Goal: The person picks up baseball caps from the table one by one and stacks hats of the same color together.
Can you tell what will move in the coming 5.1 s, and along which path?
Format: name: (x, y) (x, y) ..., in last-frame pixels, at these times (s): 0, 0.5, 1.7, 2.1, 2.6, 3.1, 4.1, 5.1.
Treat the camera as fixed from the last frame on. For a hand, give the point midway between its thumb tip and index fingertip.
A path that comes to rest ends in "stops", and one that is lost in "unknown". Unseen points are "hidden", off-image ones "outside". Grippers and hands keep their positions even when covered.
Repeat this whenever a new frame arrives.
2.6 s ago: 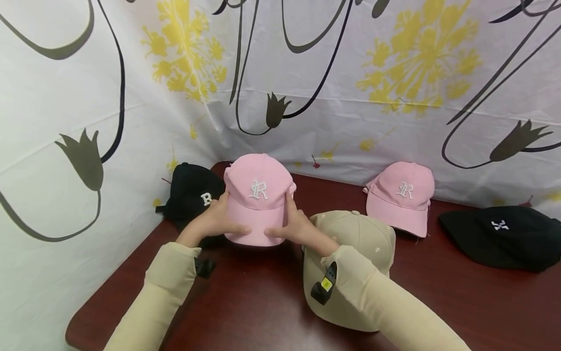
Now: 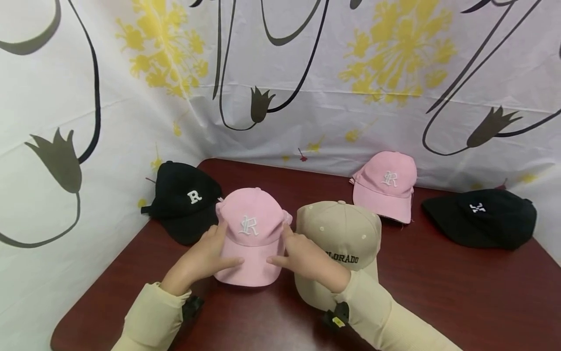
left hand: (239, 236) (257, 230) (315, 206) (333, 202) (355, 203) (380, 204) (416, 199) (435, 185)
right hand: (282, 238) (288, 227) (348, 198) (363, 197) (385, 201) (405, 205) (434, 206) (439, 199)

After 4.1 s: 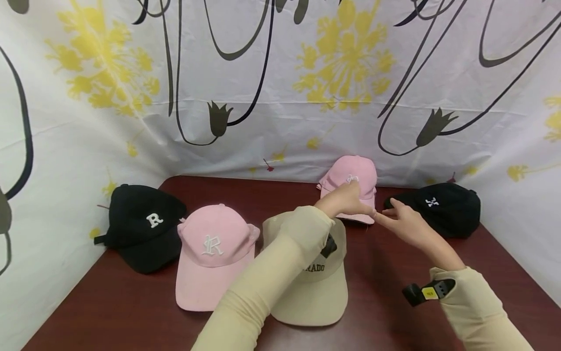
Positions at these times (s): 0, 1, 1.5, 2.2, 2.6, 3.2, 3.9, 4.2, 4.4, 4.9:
pink baseball cap: (350, 177) (350, 177) (350, 177) (350, 177) (354, 185) (355, 185) (362, 179) (366, 179) (369, 176) (377, 165)
left hand: (371, 200) (388, 185) (377, 184) (356, 192) (348, 195) (343, 196) (346, 186) (348, 184) (350, 180) (357, 167)
right hand: (388, 205) (394, 197) (388, 201) (381, 203) (373, 206) (373, 203) (383, 193) (380, 192) (383, 189) (390, 178)

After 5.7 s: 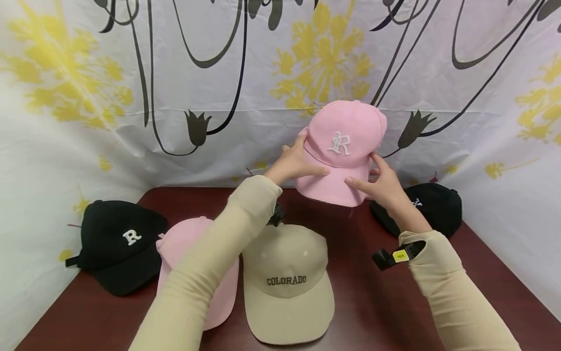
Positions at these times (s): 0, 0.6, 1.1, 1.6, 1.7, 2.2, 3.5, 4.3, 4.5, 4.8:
pink baseball cap: (340, 152) (317, 156) (298, 166) (282, 178) (280, 180) (263, 194) (205, 223) (188, 238) (186, 244) (185, 252)
left hand: (322, 149) (298, 154) (278, 164) (263, 178) (261, 180) (245, 196) (191, 225) (176, 238) (174, 246) (174, 254)
right hand: (364, 162) (344, 168) (326, 177) (309, 186) (307, 189) (294, 200) (243, 223) (224, 242) (222, 248) (221, 255)

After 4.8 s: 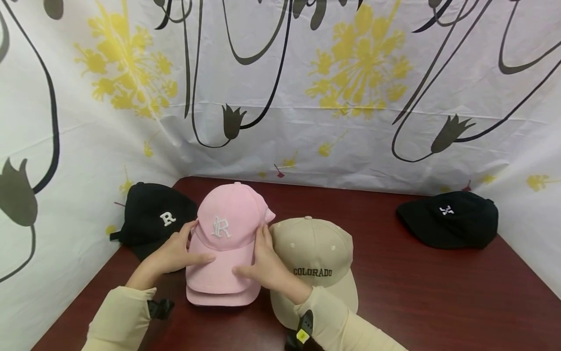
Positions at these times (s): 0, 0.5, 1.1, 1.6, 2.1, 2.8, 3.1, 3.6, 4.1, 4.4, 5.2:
left hand: (210, 238) (210, 246) (211, 249) (212, 244) (224, 232) (246, 224) (259, 222) (287, 221) (315, 222) (330, 223) (357, 226)
right hand: (253, 244) (251, 250) (252, 254) (257, 253) (267, 251) (299, 238) (316, 232) (337, 231) (349, 231) (354, 230) (372, 234)

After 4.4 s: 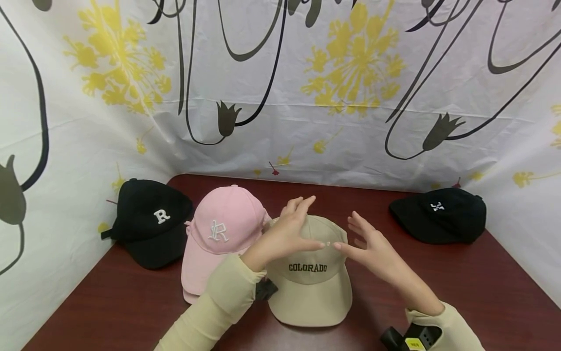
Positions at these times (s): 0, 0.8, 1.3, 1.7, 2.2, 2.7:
left hand: (325, 219) (352, 222) (366, 224) (380, 224) (399, 226) (415, 227)
right hand: (349, 226) (366, 230) (375, 235) (384, 239) (401, 242) (420, 243)

